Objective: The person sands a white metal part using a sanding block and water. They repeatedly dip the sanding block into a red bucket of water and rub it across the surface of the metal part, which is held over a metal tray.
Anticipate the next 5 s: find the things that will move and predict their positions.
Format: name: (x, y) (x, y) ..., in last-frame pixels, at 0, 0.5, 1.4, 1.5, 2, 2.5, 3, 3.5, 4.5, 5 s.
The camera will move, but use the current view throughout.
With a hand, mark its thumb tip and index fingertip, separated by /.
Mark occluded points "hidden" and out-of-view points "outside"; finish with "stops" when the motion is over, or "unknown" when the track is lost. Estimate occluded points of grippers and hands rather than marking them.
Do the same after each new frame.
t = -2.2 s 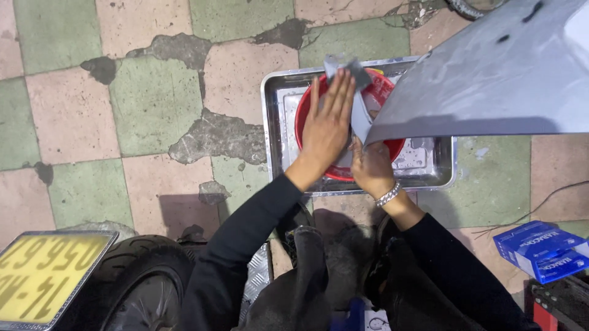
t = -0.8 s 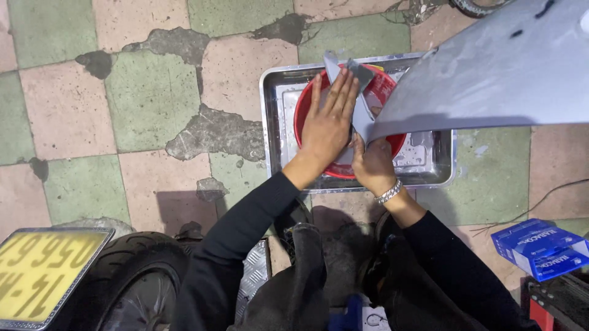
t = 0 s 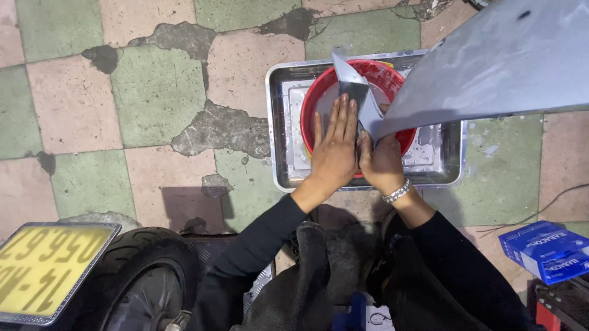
large white-grey body panel: (490, 70) (495, 107) (490, 101) (491, 100) (492, 104) (490, 101) (488, 98) (487, 95) (483, 96) (482, 97)
dark grey sanding block: (352, 96) (354, 124) (350, 114) (351, 101) (347, 83) (345, 80) (345, 89) (347, 111) (342, 86) (342, 103)
left hand: (358, 143)/(354, 101) (359, 130)/(341, 119) (361, 114)/(349, 126) (361, 104)/(348, 114) (353, 89)/(343, 94) (354, 85)/(340, 92) (355, 95)/(341, 99) (360, 111)/(345, 116) (346, 91)/(342, 73) (347, 105)/(343, 76)
right hand: (364, 134)/(377, 135) (373, 169)/(374, 158) (372, 151)/(381, 154) (370, 155)/(379, 156) (364, 165)/(368, 160) (357, 165)/(360, 160) (359, 167)/(361, 164) (361, 165)/(363, 164) stops

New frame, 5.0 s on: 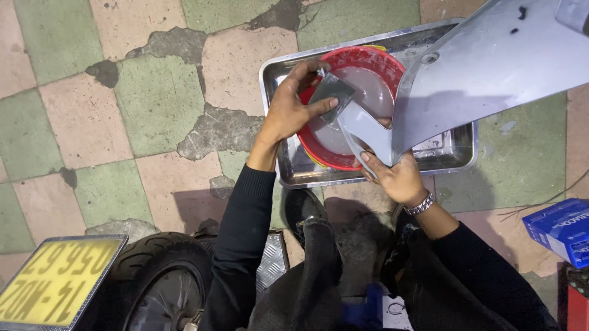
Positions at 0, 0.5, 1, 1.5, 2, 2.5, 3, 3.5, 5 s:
large white-grey body panel: (486, 73) (483, 71) (483, 71) (482, 71) (483, 69) (481, 69) (472, 65) (471, 66) (521, 71)
dark grey sanding block: (331, 96) (319, 76) (322, 84) (323, 78) (342, 118) (333, 94) (313, 72) (316, 77) (335, 92)
left hand: (336, 98)/(330, 67) (328, 81)/(318, 81) (328, 87)/(321, 71) (329, 89)/(322, 74) (341, 118)/(325, 67) (331, 98)/(317, 77) (317, 76)/(311, 87) (322, 83)/(315, 81) (328, 104)/(332, 94)
right hand: (363, 158)/(361, 158) (363, 157)/(361, 152) (363, 157)/(364, 146) (353, 158)/(360, 153) (357, 164)/(363, 157) (359, 162)/(364, 160) (346, 156)/(355, 157) (348, 157)/(359, 155) (421, 140)/(446, 146)

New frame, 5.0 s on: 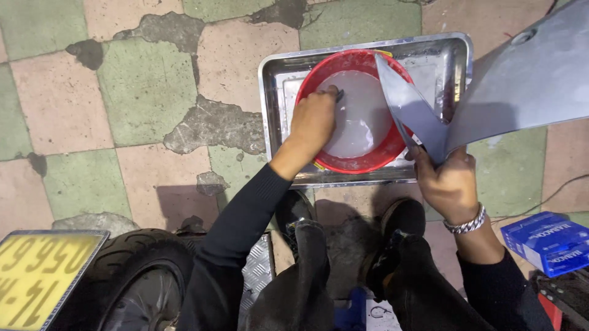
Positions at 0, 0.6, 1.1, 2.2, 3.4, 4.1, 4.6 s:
large white-grey body panel: (520, 90) (522, 68) (504, 49) (477, 51) (507, 61) (507, 139) (521, 148)
dark grey sanding block: (337, 95) (347, 108) (340, 103) hidden (401, 106) (389, 120) (401, 131)
left hand: (329, 107)/(333, 97) (343, 114)/(357, 114) (335, 113)/(333, 93) (328, 92)/(331, 86) (372, 141)/(392, 98) (364, 146)/(380, 116) (370, 151)/(398, 122)
right hand: (420, 150)/(443, 156) (411, 155)/(426, 158) (407, 152)/(428, 133) (407, 155)/(427, 129) (402, 147)/(420, 149) (391, 170)/(411, 158) (392, 182)/(404, 170)

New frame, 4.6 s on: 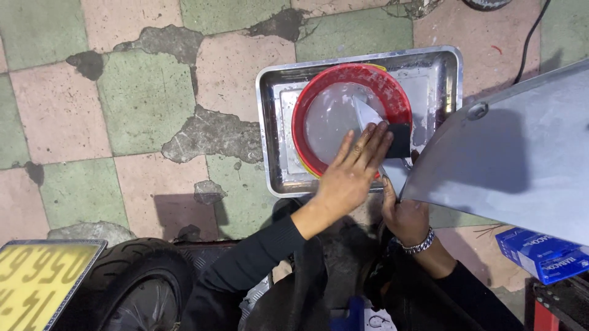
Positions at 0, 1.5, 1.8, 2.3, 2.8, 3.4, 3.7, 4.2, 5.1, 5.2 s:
large white-grey body panel: (511, 156) (498, 140) (497, 153) (496, 155) (497, 163) (531, 150) (516, 140) (494, 118) (489, 109) (488, 98)
dark grey sanding block: (394, 141) (358, 104) (357, 108) (357, 108) (360, 103) (350, 116) (346, 121) (357, 120) (352, 114) (352, 117)
left hand: (364, 160)/(390, 132) (364, 119)/(352, 97) (367, 107)/(351, 100) (371, 126)/(330, 92) (363, 117)/(348, 105) (360, 139)/(365, 124) (346, 116)/(348, 110) (350, 167)/(368, 136) (347, 157)/(360, 120) (347, 160)/(359, 123)
right hand: (387, 190)/(398, 178) (387, 180)/(399, 171) (383, 172)/(399, 158) (384, 173)/(399, 162) (382, 189)/(386, 181) (404, 181)/(417, 179) (397, 183)/(414, 178) (380, 182)/(396, 186) (375, 176)/(400, 175) (376, 176)/(401, 173)

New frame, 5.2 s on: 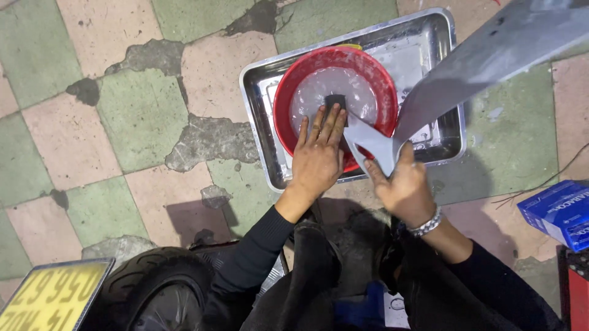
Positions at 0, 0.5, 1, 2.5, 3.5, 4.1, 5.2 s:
large white-grey body panel: (474, 64) (483, 92) (486, 97) (490, 83) stops
dark grey sanding block: (335, 106) (342, 116) (352, 124) (344, 103) hidden (330, 114) (345, 99)
left hand: (337, 151)/(342, 111) (343, 164)/(350, 124) (352, 164)/(359, 128) (350, 139)/(351, 108) (346, 148)/(351, 132) (326, 119)/(331, 115) (358, 95)/(340, 90)
right hand: (365, 165)/(394, 158) (365, 170)/(368, 184) (361, 158)/(369, 162) (366, 161)/(375, 160) (368, 154)/(378, 158) (365, 158)/(375, 159) (367, 160)/(379, 163)

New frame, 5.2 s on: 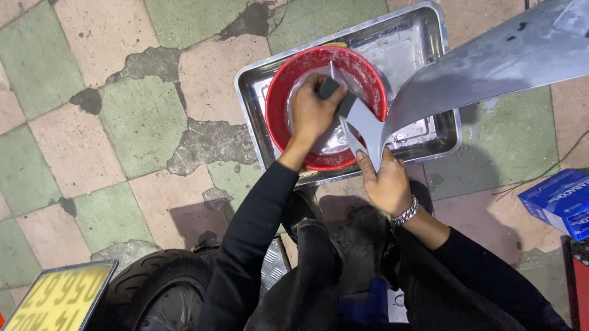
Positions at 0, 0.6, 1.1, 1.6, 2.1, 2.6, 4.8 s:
large white-grey body panel: (477, 74) (481, 66) (480, 67) (478, 69) (480, 68) (479, 66) (366, 139)
dark grey sanding block: (337, 96) (339, 115) (338, 117) (345, 100) (347, 99) (338, 103) hidden
left hand: (349, 91)/(331, 87) (352, 105)/(336, 105) (346, 105)/(336, 109) (354, 96)/(341, 104) (354, 95)/(342, 102) (350, 99)/(341, 102) (359, 116)/(353, 116)
right hand: (361, 154)/(374, 158) (360, 152)/(370, 153) (359, 149)/(370, 152) (360, 152)/(371, 155) (359, 150)/(371, 151) (357, 150)/(370, 154) (360, 148)/(378, 138)

